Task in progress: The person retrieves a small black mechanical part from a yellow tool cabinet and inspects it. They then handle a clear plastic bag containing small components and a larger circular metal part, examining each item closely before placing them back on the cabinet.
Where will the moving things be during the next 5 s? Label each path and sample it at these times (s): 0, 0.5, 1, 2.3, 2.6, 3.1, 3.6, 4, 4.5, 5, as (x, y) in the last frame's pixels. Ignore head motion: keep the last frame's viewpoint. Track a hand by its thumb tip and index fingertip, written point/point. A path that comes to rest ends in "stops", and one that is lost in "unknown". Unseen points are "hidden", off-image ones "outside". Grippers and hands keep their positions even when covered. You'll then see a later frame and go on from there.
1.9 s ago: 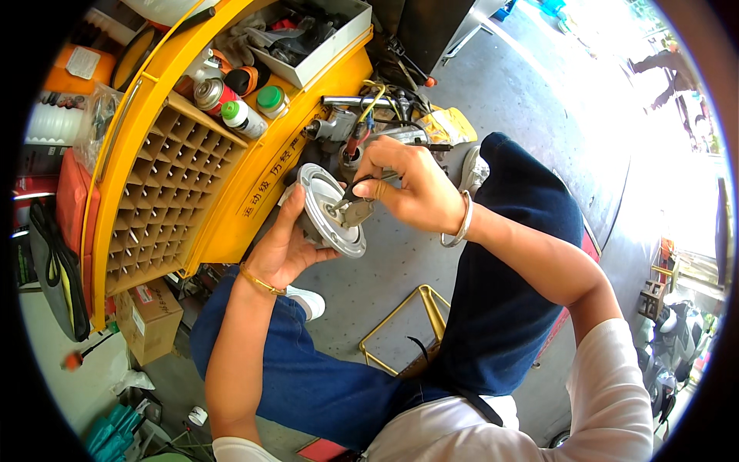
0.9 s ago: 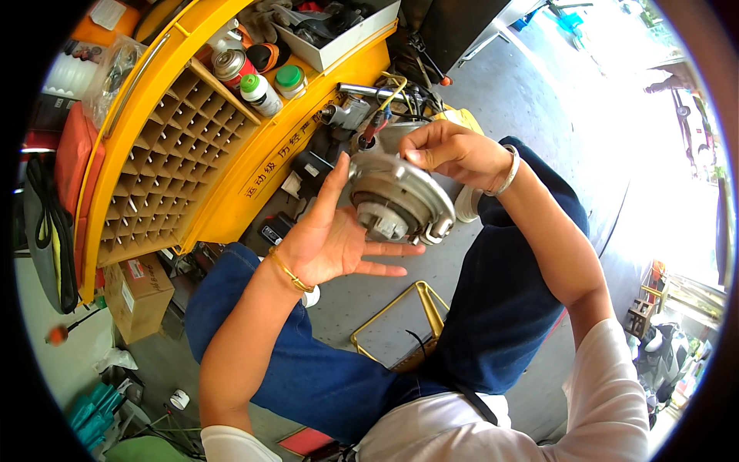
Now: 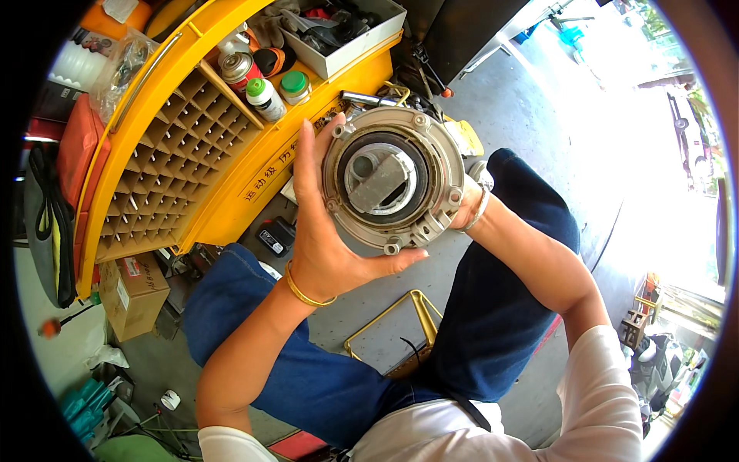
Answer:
round silver fuel cap with key: (390, 179) (380, 171) (399, 191) (388, 195) (394, 195) (402, 182) (418, 204) (417, 205) (414, 205) (399, 179)
left hand: (421, 257)/(300, 126) (413, 236)/(307, 120) (417, 266)/(338, 125) unknown
right hand: (409, 150)/(377, 165) (408, 159)/(377, 158) (399, 155)/(378, 168) (425, 159)/(389, 168) (410, 165)/(378, 168) (409, 143)/(374, 156) (420, 149)/(387, 152) (416, 155)/(385, 158) (406, 159)/(382, 162) (409, 143)/(376, 156)

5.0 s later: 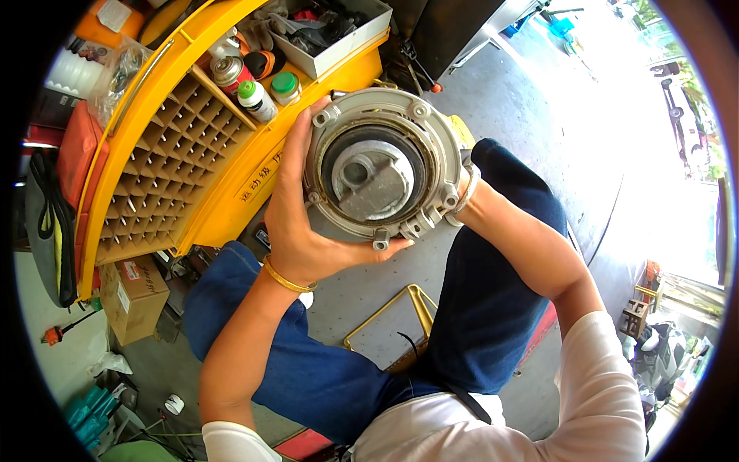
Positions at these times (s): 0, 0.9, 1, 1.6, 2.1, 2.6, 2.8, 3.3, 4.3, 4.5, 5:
round silver fuel cap with key: (382, 169) (302, 101) (315, 107) (341, 122) (340, 115) (343, 106) (349, 92) (376, 53) (334, 6) (334, 7) (321, 4)
left hand: (405, 243)/(306, 107) (215, 137)/(303, 91) (225, 136)/(313, 97) (263, 134)/(340, 116) (280, 125)/(337, 116) (290, 119)/(336, 115) (298, 106)/(341, 108) (288, 92)/(352, 103) (269, 128)/(277, 129) (276, 118)/(282, 117) (303, 101)/(309, 98)
right hand: (393, 135)/(361, 148) (410, 89)/(382, 100) (393, 115)/(391, 77) (370, 166)/(374, 121) (361, 141)/(365, 121) (363, 135)/(369, 122) (365, 126)/(370, 113) (395, 76)/(392, 76) outside outside (318, 8)/outside

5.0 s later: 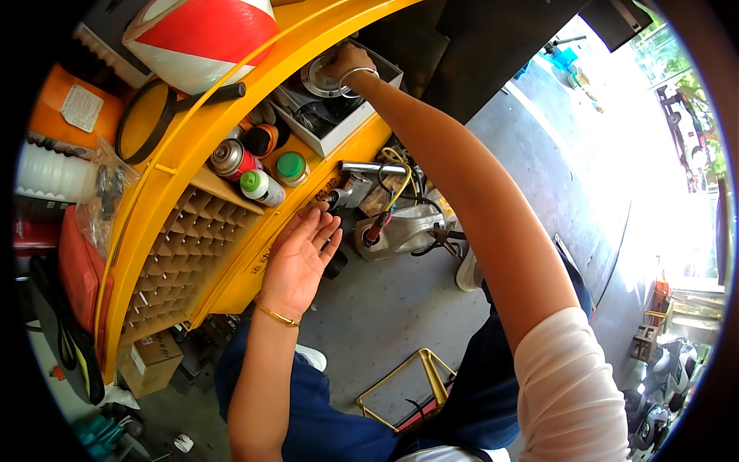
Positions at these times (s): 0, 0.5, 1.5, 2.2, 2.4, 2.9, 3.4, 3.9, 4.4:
clear plastic bag: hidden hidden (321, 77) (381, 47) (369, 51) hidden hidden hidden hidden
left hand: (313, 215)/(320, 209) (312, 223)/(320, 214) (315, 222)/(325, 217) stops
right hand: (322, 71)/(340, 54) (278, 98)/(300, 67) (332, 66)/(336, 57) (395, 36)/(396, 38) (382, 37)/(380, 35) (325, 104)/(323, 96) (304, 129)/(311, 118) (316, 116)/(320, 112) (330, 90)/(326, 90)

